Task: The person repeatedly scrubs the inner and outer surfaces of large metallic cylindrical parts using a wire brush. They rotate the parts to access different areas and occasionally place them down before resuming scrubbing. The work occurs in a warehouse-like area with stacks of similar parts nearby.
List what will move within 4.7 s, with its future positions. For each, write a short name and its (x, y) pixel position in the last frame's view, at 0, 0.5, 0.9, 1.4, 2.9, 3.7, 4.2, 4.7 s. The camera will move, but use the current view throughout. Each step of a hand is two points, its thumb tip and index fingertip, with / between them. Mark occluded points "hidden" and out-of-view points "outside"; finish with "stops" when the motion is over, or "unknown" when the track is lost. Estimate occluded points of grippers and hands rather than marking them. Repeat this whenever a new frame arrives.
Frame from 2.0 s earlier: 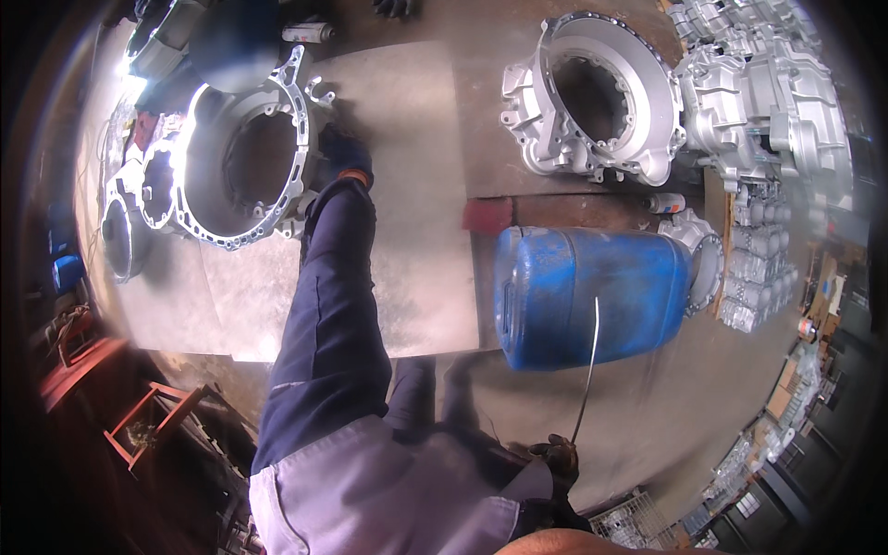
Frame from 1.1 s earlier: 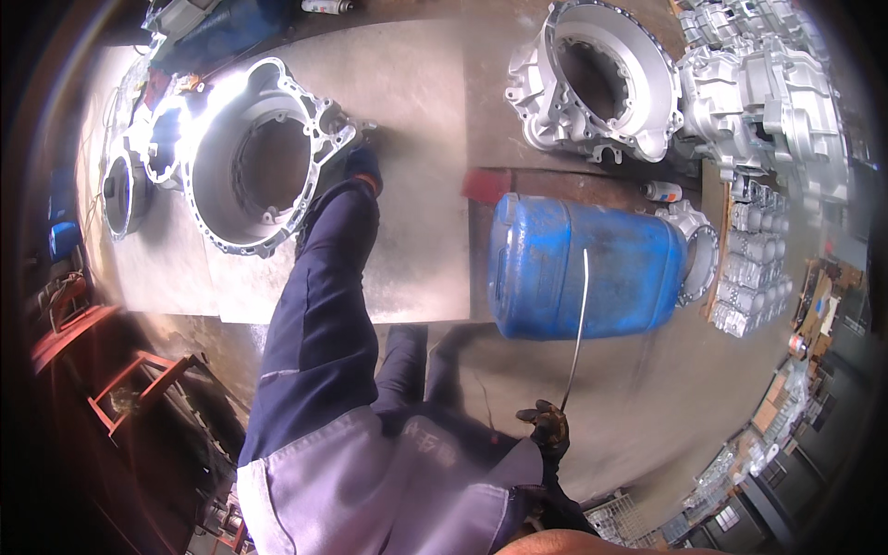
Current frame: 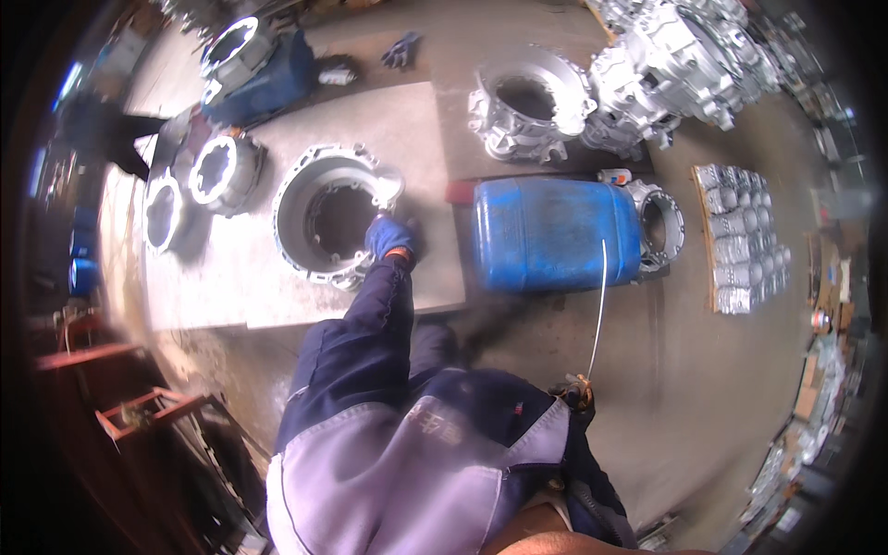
large silver cast housing: (337, 215) (358, 205) (533, 196) (589, 208) (564, 231) (560, 234) (566, 229) (567, 228)
long metal file with orange handle: (599, 319) (588, 330) (600, 338) (580, 407) (568, 376) (547, 362) (535, 355) (584, 355)
left hand: (411, 222)/(387, 218) (361, 203)/(356, 202) (523, 152)/(523, 158) (533, 222)/(534, 211) (529, 272)/(550, 252) (570, 280)/(579, 255) (553, 263)/(550, 234) (558, 261)/(548, 238)
right hand: (576, 385)/(570, 377) (560, 388)/(560, 381) (561, 399)/(565, 390) (544, 436)/(543, 432) (546, 425)/(557, 416) (560, 407)/(569, 400) (527, 409)/(523, 401) (554, 394)/(555, 382)

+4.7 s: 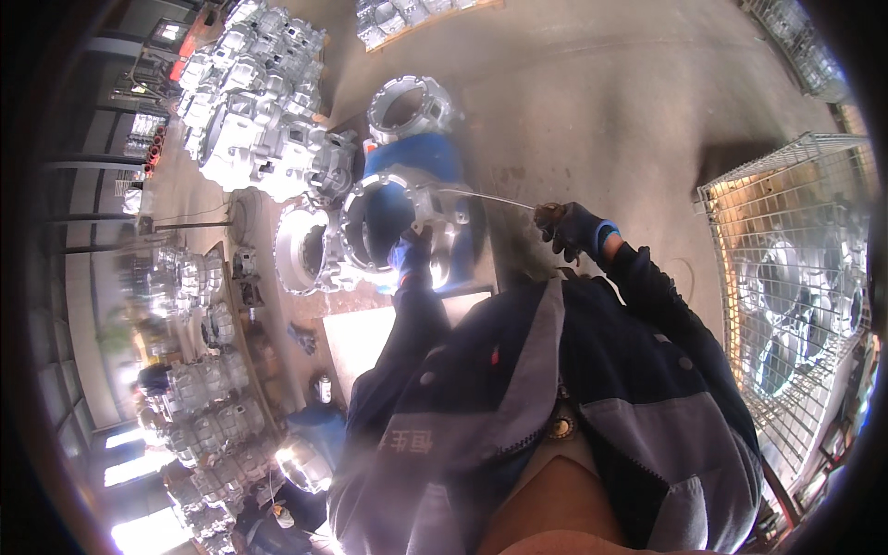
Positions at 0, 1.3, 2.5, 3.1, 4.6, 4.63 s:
large silver cast housing: (400, 222) (389, 220) (399, 217) (401, 211) (382, 235) (382, 235)
long metal file with orange handle: (499, 200) (490, 214) (516, 243) (516, 228) (396, 245) (387, 236)
left hand: (429, 227)/(415, 234) (418, 204)/(412, 211) (429, 215)/(420, 221) (432, 247)/(416, 243) (419, 336)/(416, 335) (418, 335)/(416, 335)
right hand: (544, 227)/(534, 224) (548, 247)/(537, 241) (575, 261)/(563, 256) (571, 257)/(562, 251) (440, 245)/(442, 223) (434, 236)/(436, 214)

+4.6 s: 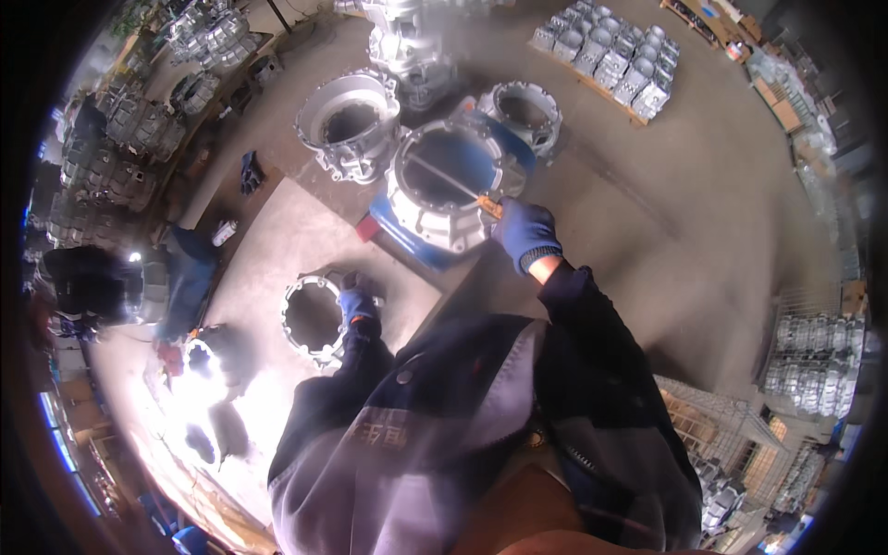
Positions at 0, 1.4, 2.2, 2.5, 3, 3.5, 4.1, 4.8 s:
large silver cast housing: (451, 178) (475, 175) (437, 165) (452, 157) (454, 159) (450, 156) stops
silver cast housing with lugged rim: (322, 318) hidden (403, 314) stops
long metal file with orange handle: (454, 183) (578, 275) (527, 168) (507, 182) (520, 191) (505, 244) (536, 196) (515, 209)
left hand: (360, 272)/(356, 269) (451, 139)/(456, 132) (402, 100)/(397, 93) (456, 114)/(454, 98) (463, 99)/(451, 89) (451, 94)/(444, 81) (444, 79)/(445, 77) (441, 79)/(441, 75)
right hand: (488, 223)/(504, 211) (577, 328)/(580, 313) (538, 212)/(535, 214) (528, 218)/(521, 220) (548, 220)/(538, 220) (544, 275)/(536, 272) (549, 266)/(540, 251) (540, 260)/(531, 251)

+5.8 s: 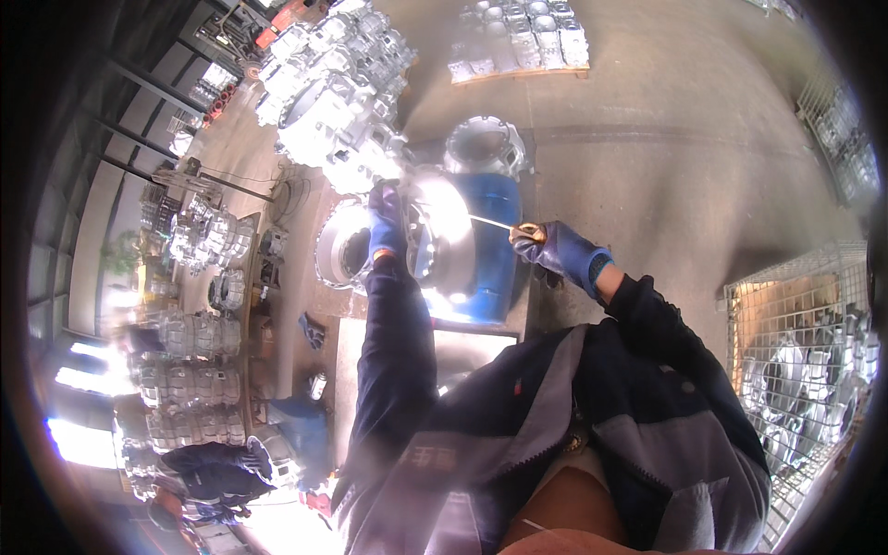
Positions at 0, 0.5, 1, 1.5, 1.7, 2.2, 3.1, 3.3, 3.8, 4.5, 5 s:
long metal file with orange handle: (488, 222) (485, 201) (477, 198) (489, 190) (484, 197) (481, 181) (479, 180) (477, 183) (474, 182) (469, 181) (485, 184)
left hand: (388, 186)/(394, 181) (391, 181)/(397, 178) (387, 179)/(393, 175) (394, 183)/(397, 177) (389, 184)/(393, 177) (409, 185)/(399, 179) (406, 184)/(393, 177) stops
right hand: (527, 244)/(515, 239) (523, 230)/(524, 231) (521, 225)/(521, 222) (522, 218)/(516, 215) (523, 218)/(513, 214) (518, 223)/(507, 211) (512, 214)/(509, 209) (503, 215)/(501, 210) (500, 203)/(497, 203) (493, 202)/(495, 196) (510, 201)/(508, 207)

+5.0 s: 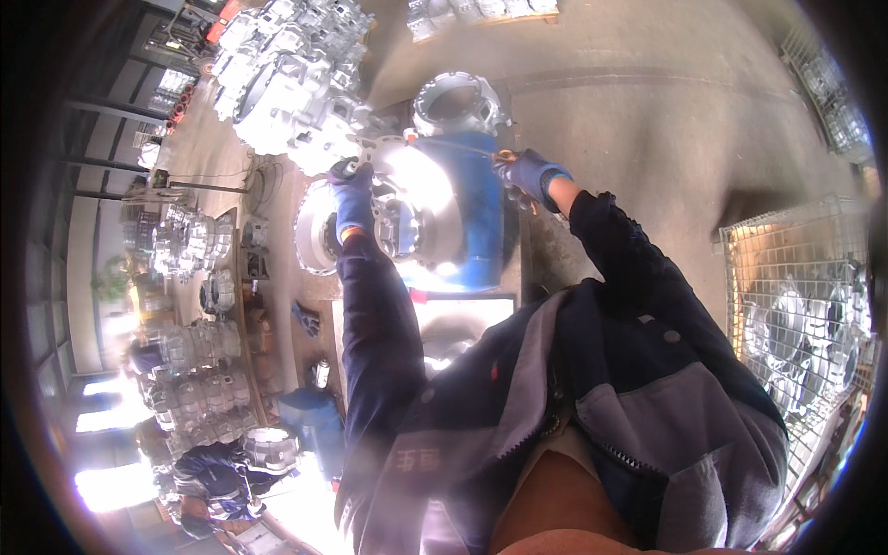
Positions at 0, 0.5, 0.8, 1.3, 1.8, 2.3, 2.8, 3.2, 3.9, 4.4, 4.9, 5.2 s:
long metal file with orange handle: (461, 147) (467, 165) (471, 166) (472, 169) (476, 175) (509, 229) (456, 206) (465, 202) (463, 162) (475, 159) stops
left hand: (372, 163)/(358, 158) (370, 163)/(359, 157) (368, 162)/(354, 155) (371, 162)/(356, 154) (369, 164)/(355, 153) (368, 165)/(353, 149) (360, 186)/(339, 165) (345, 207)/(332, 195) (368, 183)/(352, 173) (378, 172)/(361, 161) stops
right hand: (490, 162)/(488, 168) (507, 188)/(501, 193) (508, 192)/(502, 194) (508, 192)/(505, 197) (514, 192)/(512, 201) (549, 236)/(549, 238) (537, 241)/(516, 222) (513, 224)/(502, 214) (496, 188)/(490, 179) (509, 191)/(507, 184) (514, 191)/(510, 188) (516, 196)/(515, 194)

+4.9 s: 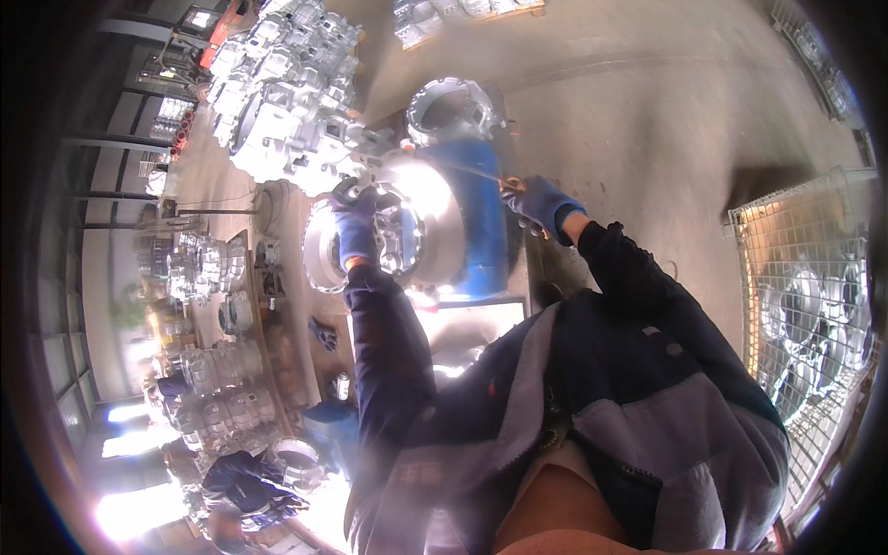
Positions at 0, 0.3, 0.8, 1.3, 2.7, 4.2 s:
long metal file with orange handle: (469, 172) (472, 172) (480, 183) (478, 182) (506, 272) (487, 231)
left hand: (373, 190)/(354, 181) (370, 189)/(351, 180) (371, 189)/(351, 180) (368, 188)/(350, 179) (366, 180)/(345, 171) (344, 190)/(355, 179)
right hand: (506, 199)/(504, 196) (510, 203)/(510, 200) (519, 211)/(516, 214) (516, 209)/(514, 215) (582, 295)/(564, 276) (542, 254)/(536, 240)

